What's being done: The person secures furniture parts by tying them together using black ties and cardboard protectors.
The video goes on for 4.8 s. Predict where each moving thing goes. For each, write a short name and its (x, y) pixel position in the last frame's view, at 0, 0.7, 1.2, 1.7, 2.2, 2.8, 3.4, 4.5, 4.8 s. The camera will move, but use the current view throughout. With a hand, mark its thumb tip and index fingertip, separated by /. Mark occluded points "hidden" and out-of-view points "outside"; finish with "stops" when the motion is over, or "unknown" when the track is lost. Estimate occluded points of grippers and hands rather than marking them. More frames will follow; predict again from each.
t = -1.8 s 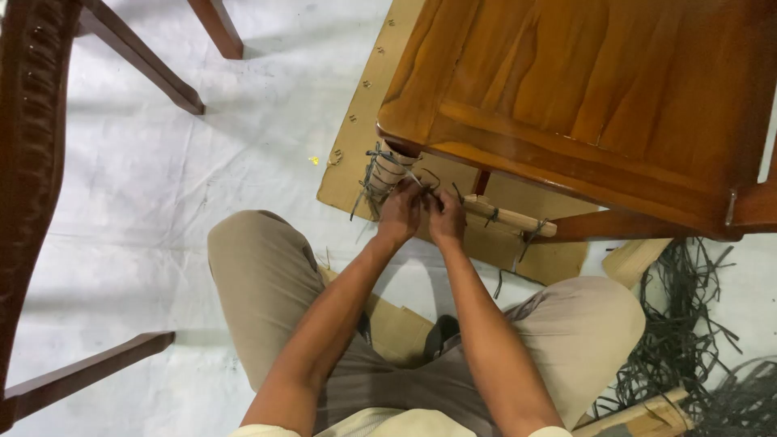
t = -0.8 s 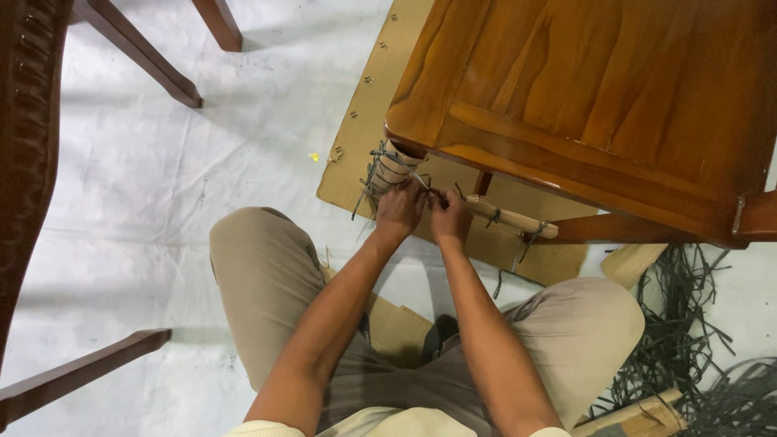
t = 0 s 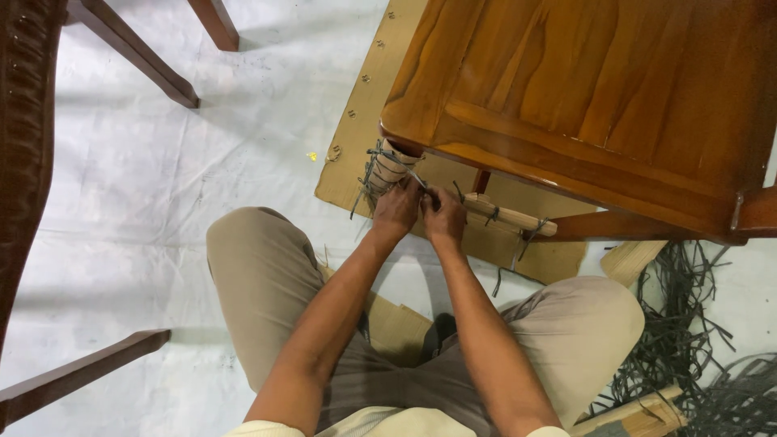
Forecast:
glossy wooden chair: (585, 97) (585, 97) (585, 97) (585, 97) (585, 97) (585, 97) (585, 97) (570, 90) (567, 88)
black tie strip: (422, 186) (423, 183) (422, 185) (417, 185) (420, 196) (418, 203) (418, 205) (378, 84) (378, 84)
left hand: (418, 195)/(417, 186) (422, 193)/(422, 189) (419, 194)/(420, 190) (414, 195)/(413, 177) (415, 202)/(412, 179) (413, 193)/(410, 179) (412, 188)/(410, 181) (393, 189)/(379, 142) (398, 188)/(383, 143)
right hand: (426, 194)/(430, 188) (429, 192)/(422, 192) (427, 195)/(426, 194) (425, 203)/(430, 200) (425, 214)/(429, 214) (421, 223)/(426, 224) (430, 233)/(431, 233) (750, 242)/(761, 219) outside/(771, 169)

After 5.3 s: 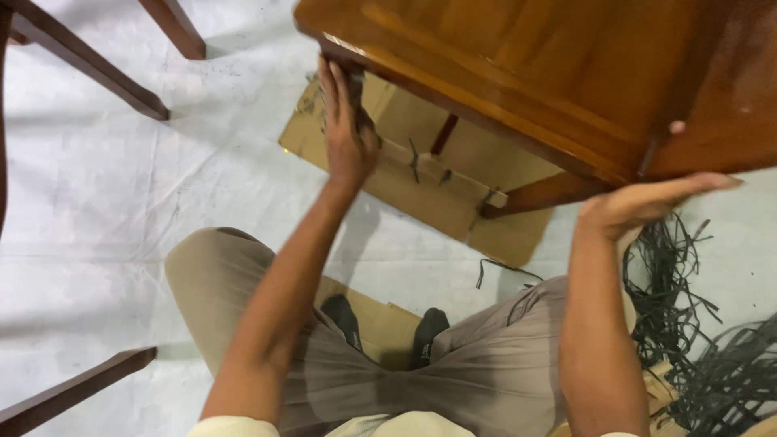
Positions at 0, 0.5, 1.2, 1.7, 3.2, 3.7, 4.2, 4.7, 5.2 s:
glossy wooden chair: (534, 67) (532, 50) (542, 59) (527, 52) (483, 31) stops
large flat cardboard sheet: (443, 152) (434, 122) (455, 125) (452, 123) (446, 124) stops
curved cardboard protector: (615, 230) (615, 230) (615, 230) (615, 230) (615, 230) (615, 230) (615, 230) (615, 230) outside
left hand: (354, 114)/(332, 65) (353, 23)/outside (531, 186)/(532, 149) (516, 197)/(521, 166) (508, 292)/(512, 280) (484, 278)/(499, 254) (444, 283)/(465, 252) (449, 285)/(469, 257) (448, 277)/(468, 250)
right hand: (718, 198)/(738, 152) (609, 145)/(632, 100) (626, 159)/(643, 120) (624, 185)/(625, 154) (532, 270)/(539, 256) (515, 271)/(521, 263) (532, 267)/(549, 264) (562, 251)/(579, 250) (559, 241)/(551, 245)

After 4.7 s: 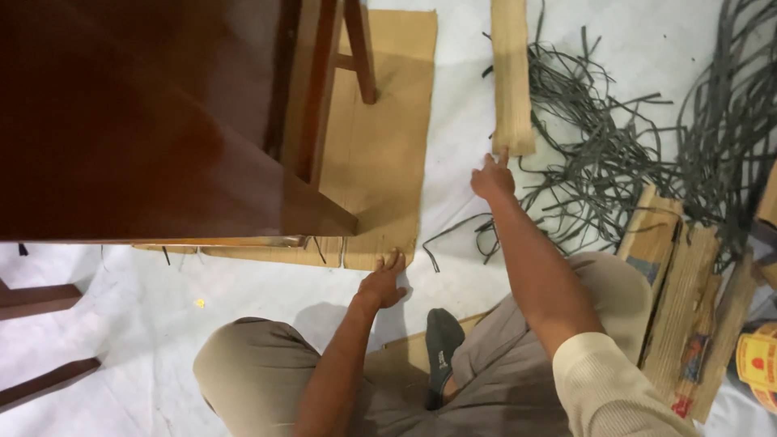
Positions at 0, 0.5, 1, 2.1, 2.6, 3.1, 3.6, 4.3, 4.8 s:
curved cardboard protector: (511, 73) (478, 102) (426, 184) (322, 251) (312, 235) (301, 232) (308, 222) (307, 228) (307, 247)
left hand: (405, 293)/(403, 253) (402, 284)/(398, 246) (378, 232)/(385, 230) (349, 259)/(312, 260) (338, 241)/(304, 250) (326, 225)/(294, 219) (339, 227)/(305, 205) (336, 219)/(312, 195) (336, 233)/(316, 215)
right hand: (474, 171)/(488, 154) (449, 178)/(451, 183) (417, 239)/(413, 231) (383, 290)/(392, 268) (377, 298)/(388, 278) (371, 292)/(376, 270) (325, 276)/(317, 227) (302, 258)/(304, 229) (299, 281)/(307, 250)

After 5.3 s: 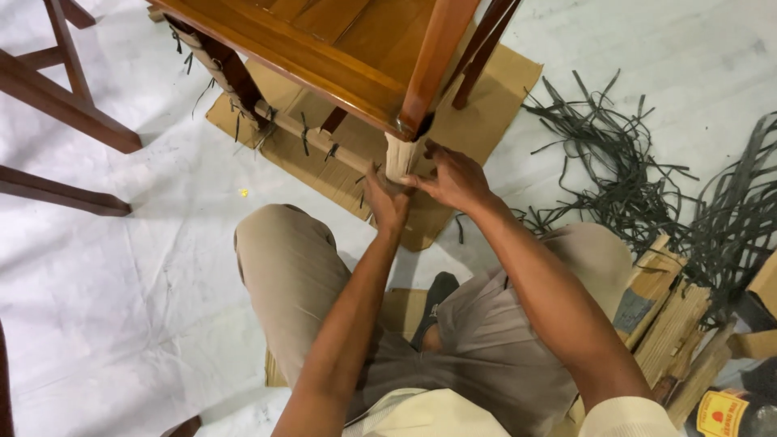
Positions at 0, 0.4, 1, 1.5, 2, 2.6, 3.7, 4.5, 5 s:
curved cardboard protector: (402, 160) (392, 161) (392, 161) (392, 161) (392, 161) (392, 161) (395, 157) (396, 144) (398, 147)
black tie strip: hidden hidden hidden hidden (531, 226) (493, 207) (484, 205) (450, 149) (425, 152)
left hand: (414, 181)/(371, 161) (443, 222)/(434, 221) (452, 263)/(449, 251) (455, 265)/(453, 253) (456, 264)/(453, 254) (476, 221)/(474, 221) (422, 183)/(397, 180) (417, 145)/(402, 132) (420, 150)/(405, 131)
right hand: (405, 180)/(429, 147) (442, 215)/(448, 200) (472, 244)/(479, 235) (463, 248)/(468, 234) (526, 244)/(533, 239) (497, 216)/(496, 215) (519, 205)/(516, 213) (460, 158)/(460, 160) (403, 161)/(414, 124)

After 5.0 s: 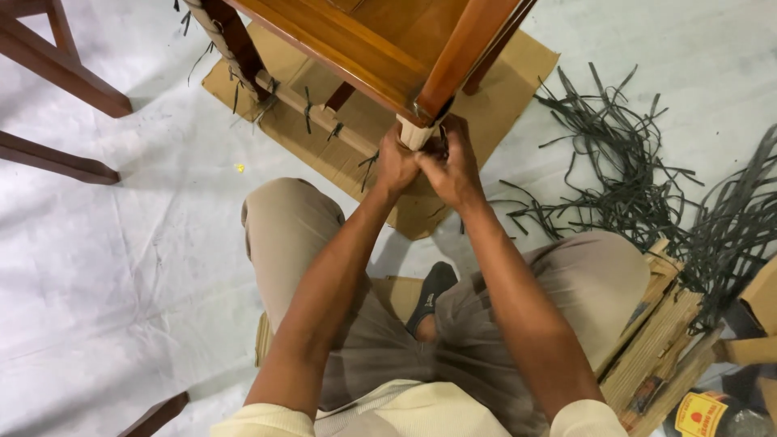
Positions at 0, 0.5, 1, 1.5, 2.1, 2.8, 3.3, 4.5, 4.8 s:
curved cardboard protector: (414, 138) (418, 144) (420, 149) (431, 144) stops
black tie strip: (443, 146) (445, 144) (442, 146) (395, 140) (415, 148) stops
left hand: (435, 143)/(421, 122) (428, 155)/(420, 113) (397, 124)/(408, 116) (406, 144)/(408, 146) (412, 150)/(409, 152) (432, 184)/(426, 174) (415, 167)/(418, 165) (402, 152)/(411, 156) (409, 154)/(414, 156)
right hand: (420, 153)/(434, 115) (407, 145)/(427, 111) (410, 148)/(428, 114) (419, 145)/(434, 113) (441, 157)/(438, 151) (429, 154)/(424, 157) (426, 161)/(425, 166) (426, 168)/(427, 162) (430, 161)/(433, 160)

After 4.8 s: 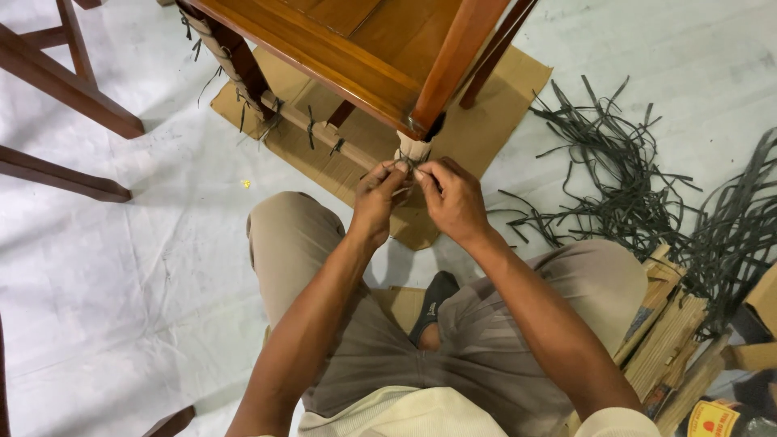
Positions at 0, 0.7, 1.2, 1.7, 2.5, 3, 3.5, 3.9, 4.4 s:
left hand: (401, 166)/(405, 167) (402, 180)/(404, 165) (407, 189)/(403, 183) (402, 175)/(391, 185) (386, 159)/(379, 158) (384, 159)/(384, 151) (405, 188)/(408, 180) (408, 173)/(405, 171) (410, 161)/(409, 170)
right hand: (419, 172)/(422, 171) (417, 179)/(416, 171) (428, 183)/(423, 173) (428, 182)/(423, 171) (444, 158)/(447, 155) (440, 167)/(441, 164) (424, 179)/(414, 171) (422, 177)/(415, 169) (417, 180)/(419, 172)

